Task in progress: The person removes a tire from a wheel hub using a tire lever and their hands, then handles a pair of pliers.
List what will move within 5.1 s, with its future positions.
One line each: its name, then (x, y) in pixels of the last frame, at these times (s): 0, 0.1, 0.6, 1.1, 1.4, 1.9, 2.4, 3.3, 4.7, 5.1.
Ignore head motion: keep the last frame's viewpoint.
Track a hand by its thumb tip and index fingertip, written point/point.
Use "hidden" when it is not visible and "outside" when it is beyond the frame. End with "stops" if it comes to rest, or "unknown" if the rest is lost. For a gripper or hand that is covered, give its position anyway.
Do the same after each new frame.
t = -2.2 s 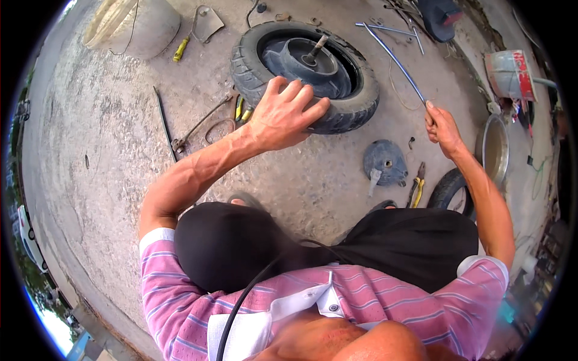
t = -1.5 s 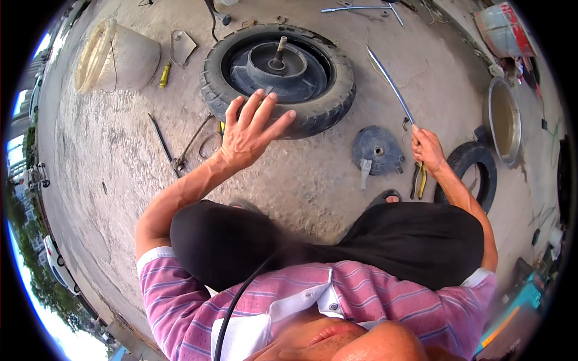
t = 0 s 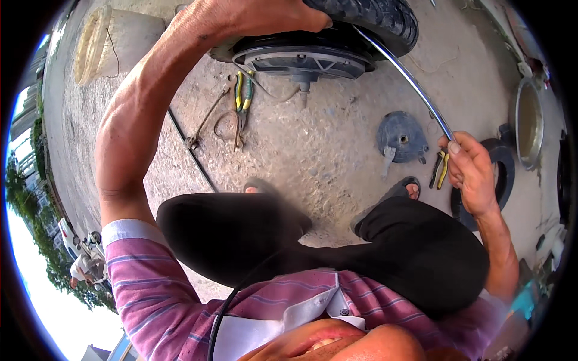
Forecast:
worn black tire: (334, 18) (329, 20) (315, 20) (337, 24) (339, 21) (333, 32) (331, 57) (321, 59) (298, 53) (298, 53)
black wheel hub: (303, 56) (300, 55) (303, 45) (317, 68) (315, 68) (315, 79) (322, 107) (309, 108) (301, 98) (301, 98)
silver tire lever: (411, 83) (398, 85) (353, 81) (442, 93) (469, 101) (392, 20) (404, 39) (383, 32) (388, 34) (376, 29)
long black pry bar: (191, 152) (191, 152) (191, 152) (191, 152) (191, 152) (191, 152) (191, 152) (191, 152) (193, 123) (169, 128)
left hand: (317, 8)/outside (317, 12)/outside outside (311, 27)/outside (300, 21)/outside (306, 43)/outside (307, 77)/(325, 15) (301, 74)/(317, 13) (195, 133)/(195, 139) (173, 137)/(179, 140)
right hand: (450, 145)/(440, 150) (430, 147)/(422, 155) (335, 120)/(331, 128) (478, 125)/(466, 120) (506, 155)/(485, 114) unknown

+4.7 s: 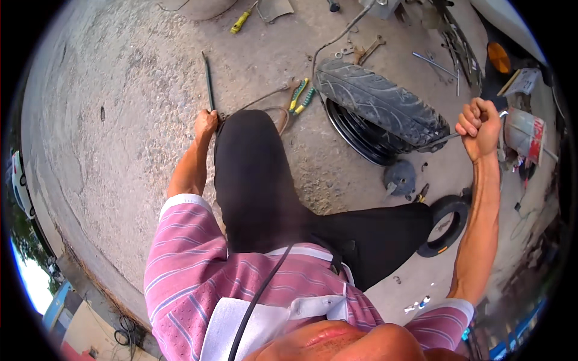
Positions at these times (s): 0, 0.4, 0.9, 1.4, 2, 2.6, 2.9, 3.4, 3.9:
worn black tire: (381, 104) (381, 104) (381, 104) (381, 104) (364, 117) (378, 119) (400, 115) (415, 104) (416, 100)
silver tire lever: (452, 137) (449, 132) (449, 133) (448, 138) (392, 174) (402, 186) (431, 141) (457, 175) (449, 149)
long black pry bar: (211, 99) (192, 95) (217, 130) (251, 160) (220, 51) (215, 83) (231, 80) (187, 114) (227, 128)
left hand: (215, 110)/(210, 116) (196, 106)/(198, 112) (196, 163)/(197, 166) (274, 163)/(256, 169) (289, 86)/(271, 77) (275, 94)/(261, 89) (232, 92)/(225, 82) (179, 127)/(175, 124) (194, 131)/(193, 132)
right hand: (479, 97)/(480, 115) (473, 92)/(476, 111) (471, 89)/(472, 108) (468, 92)/(469, 110) (391, 120)/(386, 131) (362, 167)/(391, 134) (413, 155)/(427, 132) (443, 147)/(466, 125) (434, 155)/(465, 133)

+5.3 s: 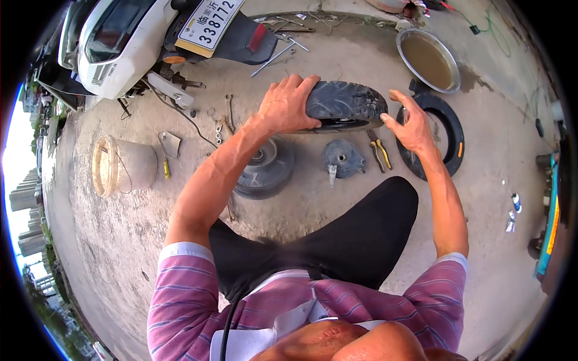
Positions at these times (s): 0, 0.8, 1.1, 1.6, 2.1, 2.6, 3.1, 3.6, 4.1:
worn black tire: (330, 106) (336, 107) (342, 112) outside outside outside outside hidden hidden
silver tire lever: (407, 122) hidden hidden (395, 254) (400, 251) (435, 197) (330, 142) (317, 164) (315, 163)
left hand: (315, 122)/(317, 80) (326, 132)/(321, 93) (334, 131)/(330, 90) unknown
right hand: (386, 116)/(394, 91) (396, 215)/(397, 211) (392, 224)/(392, 219) (395, 234)/(392, 234) (401, 226)/(397, 229) (431, 190)/(428, 190) (324, 105)/(314, 104) (298, 130)/(295, 134) (290, 140)/(289, 140)

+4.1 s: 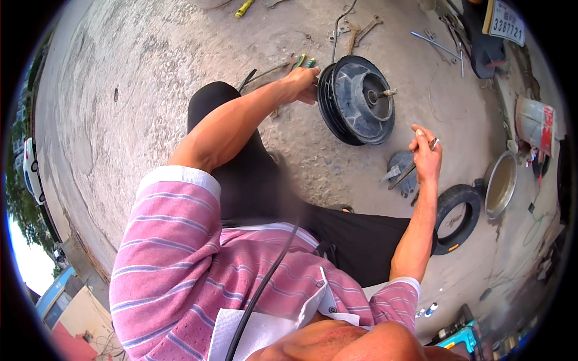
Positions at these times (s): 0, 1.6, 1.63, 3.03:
black wheel hub: (356, 100) (407, 99) stops
left hand: (318, 71)/(322, 85) (397, 69)/(392, 76) (397, 69)/(392, 76) (295, 82)/(293, 75)
right hand: (417, 132)/(411, 127) (425, 130)/(426, 125) (426, 130)/(426, 125) (350, 151)/(351, 143)

